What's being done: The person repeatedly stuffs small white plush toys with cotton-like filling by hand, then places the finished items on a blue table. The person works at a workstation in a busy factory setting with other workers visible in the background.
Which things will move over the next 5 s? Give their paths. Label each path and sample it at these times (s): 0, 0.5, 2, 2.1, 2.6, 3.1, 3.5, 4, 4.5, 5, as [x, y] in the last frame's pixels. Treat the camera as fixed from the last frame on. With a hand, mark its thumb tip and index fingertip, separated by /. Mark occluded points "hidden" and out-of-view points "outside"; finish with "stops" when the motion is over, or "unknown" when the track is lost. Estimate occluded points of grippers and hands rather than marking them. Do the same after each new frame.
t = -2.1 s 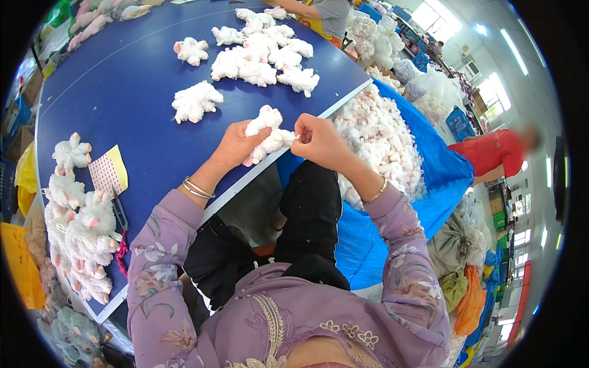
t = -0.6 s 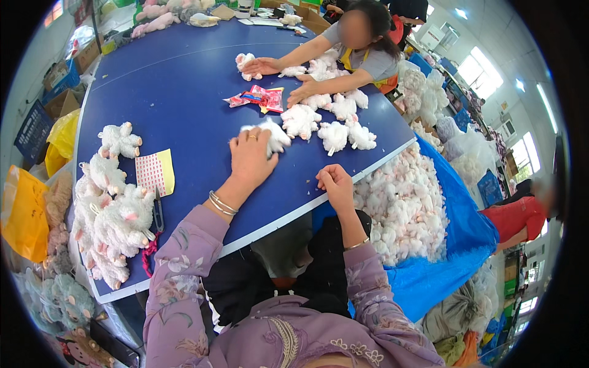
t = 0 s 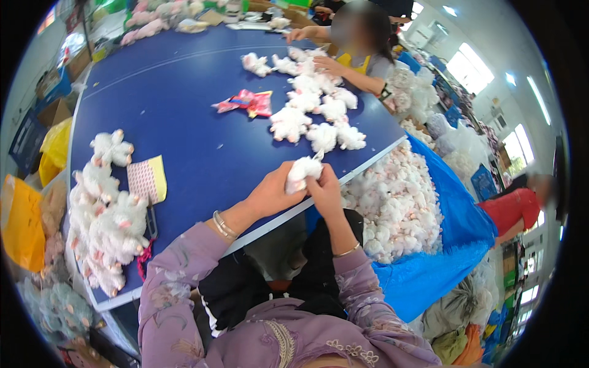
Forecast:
white plush lamb: [303, 174] [294, 179] [301, 187] [300, 188] [299, 188] [299, 189] [299, 186] stops
left hand: [302, 191]/[299, 167] [293, 181]/[298, 176] [304, 191]/[306, 180] stops
right hand: [306, 175]/[308, 169] [313, 179]/[312, 172] [314, 189]/[310, 184] [314, 189]/[309, 184] [313, 189]/[308, 187] [313, 189]/[307, 188] [317, 186]/[312, 184] [315, 182]/[308, 178] [317, 182]/[311, 177] [319, 181]/[313, 177]

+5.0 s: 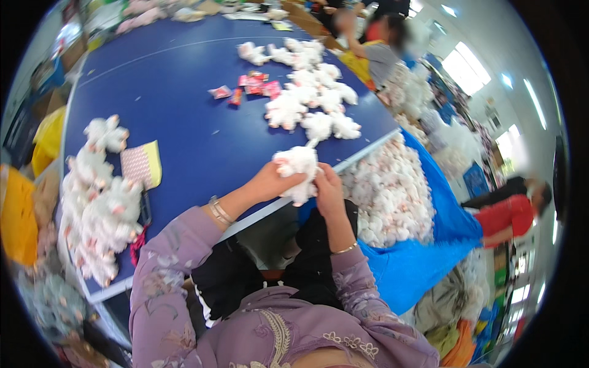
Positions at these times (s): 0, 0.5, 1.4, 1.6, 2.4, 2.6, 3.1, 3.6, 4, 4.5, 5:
white plush lamb: [298, 171] [301, 169] [303, 170] [300, 169] [305, 155] [303, 157] [308, 160] [308, 155] [306, 161] [302, 157] [301, 154]
white plush lamb: [285, 111] [285, 111] [285, 111] [285, 111] [285, 111] [296, 115] [314, 121] stops
bunch of pink snack packets: [256, 87] [256, 87] [256, 87] [256, 87] [256, 87] [256, 87] [237, 85] [205, 81] [205, 81] [178, 87] [179, 91]
small red-orange candy packet: [237, 97] [237, 97] [237, 97] [237, 97] [237, 97] [237, 97] [237, 97] [237, 97] [237, 97] [237, 97] [208, 83]
left hand: [302, 179]/[303, 171] [304, 176]/[304, 169] [304, 179]/[302, 172] [302, 178]/[302, 169] [273, 114]/[268, 104] [292, 115]/[282, 111] [275, 97]/[268, 88] [274, 117]/[270, 104] [257, 83]/[247, 71] [221, 81]/[210, 72] [227, 107]/[218, 91]
right hand: [315, 170]/[309, 165] [318, 166]/[311, 163] [316, 166]/[310, 162] [315, 166]/[308, 163] [321, 148]/[321, 146] [320, 150]/[319, 147] [325, 155]/[322, 151] [323, 148]/[321, 148] [323, 154]/[322, 151] [318, 152]/[319, 150] [318, 148]/[318, 147]

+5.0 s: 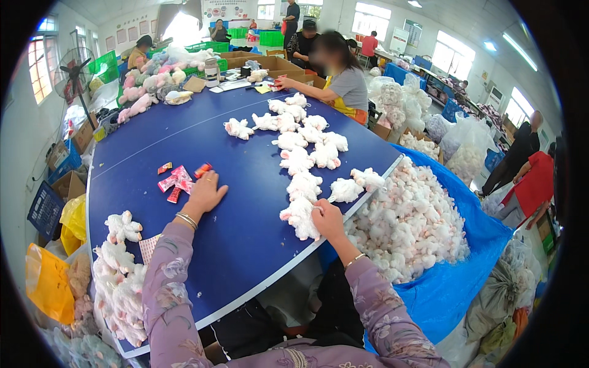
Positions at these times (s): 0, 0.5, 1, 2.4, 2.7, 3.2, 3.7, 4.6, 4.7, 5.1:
white plush lamb: [301, 218] [308, 214] [311, 225] [292, 228] [292, 225] [266, 209] [263, 216] [267, 207] [268, 208] [272, 218]
small red-orange candy packet: [202, 170] [185, 160] stops
left hand: [226, 188]/[215, 174] [219, 190]/[202, 195] [305, 237]/[297, 212] [290, 231]/[291, 226] [285, 225]/[287, 219] [259, 210]/[265, 202] [259, 209]/[271, 205] [258, 209]/[262, 200] [260, 208]/[263, 202] [268, 215]/[275, 217]
right hand: [316, 209]/[316, 207] [320, 206]/[320, 203] [321, 215]/[314, 210] [312, 220]/[316, 222] [315, 213]/[320, 216] [302, 220]/[304, 214] [289, 226]/[286, 218] [284, 221]/[283, 227] [285, 220]/[282, 225] [284, 244]/[283, 239]

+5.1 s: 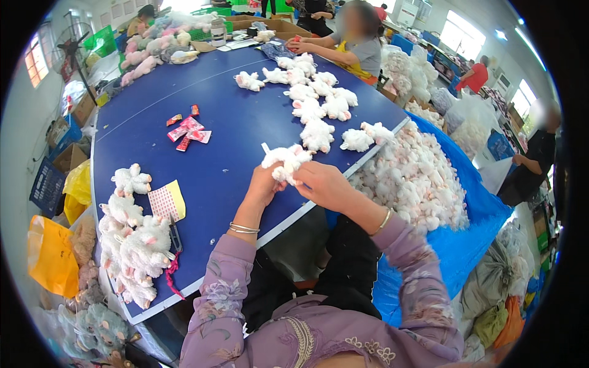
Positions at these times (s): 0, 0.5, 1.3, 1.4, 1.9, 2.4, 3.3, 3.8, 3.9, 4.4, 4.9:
white plush lamb: [286, 161] [287, 160] [294, 166] [298, 177] [497, 125] hidden hidden hidden hidden hidden hidden
white plush lamb: [378, 133] [378, 133] [378, 133] [378, 133] [378, 133] [378, 133] [362, 124] [344, 102] [355, 101] [312, 163] [282, 164]
left hand: [281, 160]/[287, 162] [280, 157]/[284, 154] [278, 167]/[284, 159] [285, 175]/[291, 166] [283, 178]/[295, 185] [284, 176]/[295, 184] [299, 177]/[308, 185] [293, 169]/[299, 175] [271, 154]/[271, 152] [296, 150]/[282, 130] [282, 172]/[282, 165]
right hand: [299, 186]/[299, 180] [344, 192]/[341, 192] [338, 174]/[322, 183] [320, 183]/[314, 189] [460, 128]/[469, 124] [422, 189]/[419, 186] [353, 135]/[369, 127] [353, 112]/[355, 113] [365, 113]/[363, 115] [326, 158]/[321, 164] [300, 164]/[302, 161]

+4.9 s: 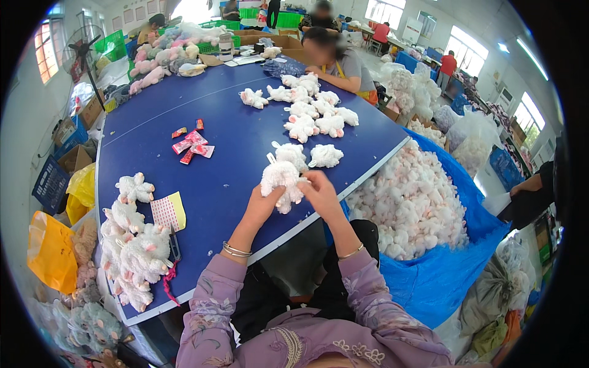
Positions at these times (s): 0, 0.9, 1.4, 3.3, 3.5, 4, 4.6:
white plush lamb: [282, 182] [276, 185] [273, 184] [268, 187] [268, 188] [280, 184] [277, 189]
left hand: [282, 189]/[283, 182] [290, 189]/[287, 188] [282, 189]/[287, 193] [272, 188]/[267, 172] [271, 186]/[264, 170] [274, 180]/[267, 172] [229, 171]/[217, 160]
right hand: [300, 182]/[302, 179] [299, 194]/[303, 188] [295, 198]/[295, 190] [284, 205]/[293, 200] [288, 209]/[296, 202] [298, 198]/[307, 195] [304, 202]/[309, 198]

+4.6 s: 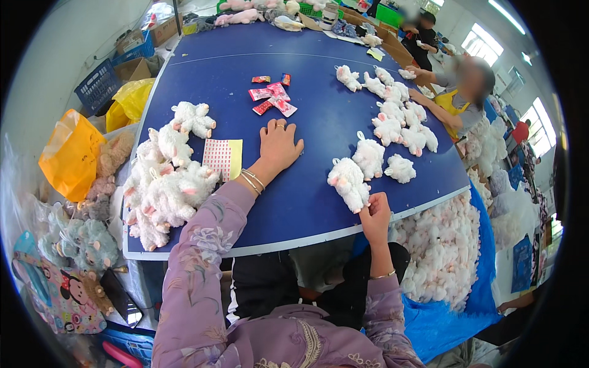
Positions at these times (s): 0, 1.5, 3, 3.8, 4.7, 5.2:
white plush lamb: [349, 182] [342, 182] [349, 181] [345, 180] [352, 181] [343, 165]
left hand: [299, 139]/[291, 123] [291, 133]/[279, 137] [349, 177]/[342, 165] [293, 134]/[280, 126] [344, 169]/[338, 167] [340, 159]/[343, 152]
right hand: [361, 203]/[368, 203] [357, 200]/[362, 199] [358, 196]/[362, 197] [358, 197]/[362, 202] [364, 194]/[368, 198] [344, 195]/[353, 199]

